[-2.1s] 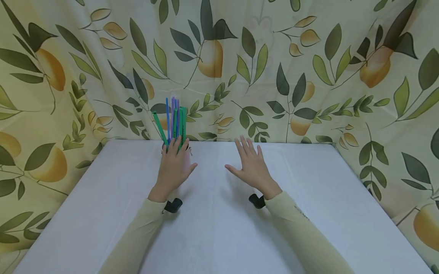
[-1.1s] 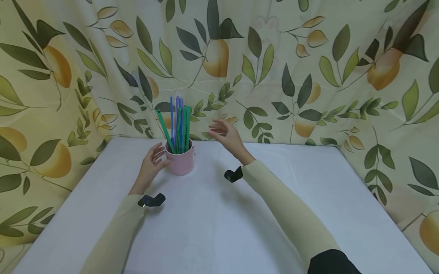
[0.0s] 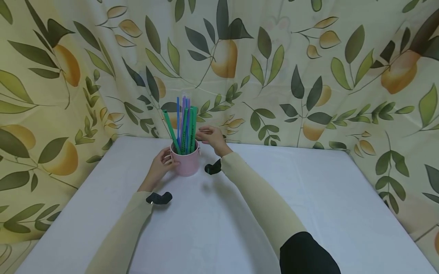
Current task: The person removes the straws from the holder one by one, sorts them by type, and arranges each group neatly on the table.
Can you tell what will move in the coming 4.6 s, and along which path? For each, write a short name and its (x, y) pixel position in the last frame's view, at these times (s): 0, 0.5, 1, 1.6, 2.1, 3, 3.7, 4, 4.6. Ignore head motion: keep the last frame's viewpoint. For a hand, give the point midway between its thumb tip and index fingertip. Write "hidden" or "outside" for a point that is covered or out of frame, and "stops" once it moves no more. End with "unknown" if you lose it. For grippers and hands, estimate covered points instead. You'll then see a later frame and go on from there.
green wrapped straw: (194, 132) (194, 132) (194, 132) (195, 130) (198, 120) (230, 96) (269, 127) (282, 139) (290, 159)
right hand: (205, 131) (202, 132) (201, 133) (202, 129) (206, 116) (238, 92) (275, 119) (287, 130) (295, 149)

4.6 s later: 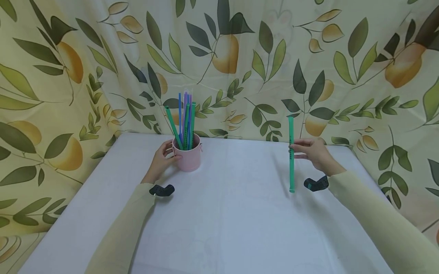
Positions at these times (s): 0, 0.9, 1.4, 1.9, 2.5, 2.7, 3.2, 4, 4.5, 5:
green wrapped straw: (292, 155) (289, 167) (286, 171) (285, 173) stops
right hand: (297, 145) (295, 155) (293, 159) (291, 163) (292, 163) (293, 163) (292, 156) (274, 132) (244, 119) (217, 118)

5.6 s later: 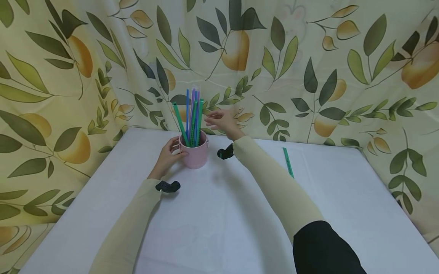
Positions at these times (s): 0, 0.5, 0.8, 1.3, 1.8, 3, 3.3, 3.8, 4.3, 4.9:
green wrapped straw: (199, 125) (199, 125) (199, 124) (199, 124) (201, 120) (209, 99) (218, 101) (241, 116) (277, 131) (300, 155)
right hand: (214, 117) (209, 119) (207, 122) (207, 123) (209, 118) (219, 91) (227, 92) (249, 106) (283, 120) (304, 143)

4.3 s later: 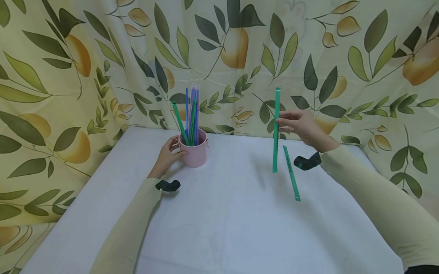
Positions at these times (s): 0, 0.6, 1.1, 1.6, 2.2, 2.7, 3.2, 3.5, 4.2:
green wrapped straw: (276, 130) (300, 154) (301, 164) (298, 169) (298, 171) (296, 172) (292, 172) stops
right hand: (282, 119) (304, 141) (306, 152) (302, 157) (302, 160) (302, 161) (304, 157) (303, 144) (267, 124)

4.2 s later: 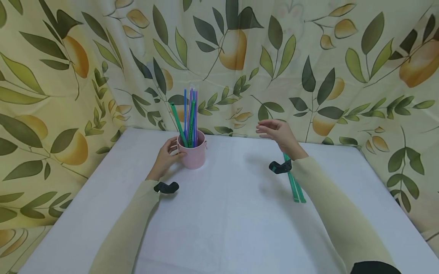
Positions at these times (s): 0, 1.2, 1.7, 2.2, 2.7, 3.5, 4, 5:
purple straw: hidden (196, 121) (196, 121) (196, 121) (195, 120) (199, 110) (205, 95) (241, 119)
right hand: (265, 125) (213, 118) (205, 119) (206, 118) (202, 121) (206, 107) (212, 90) (247, 111)

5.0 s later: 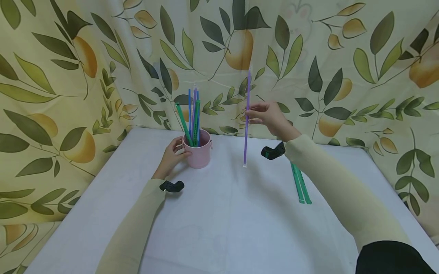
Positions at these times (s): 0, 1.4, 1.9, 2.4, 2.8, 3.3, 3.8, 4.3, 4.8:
purple straw: (247, 119) (248, 157) (245, 164) (245, 167) (245, 168) (245, 172) stops
right hand: (253, 111) (256, 149) (254, 154) (253, 157) (252, 158) (254, 158) (255, 148) (248, 135) (232, 119)

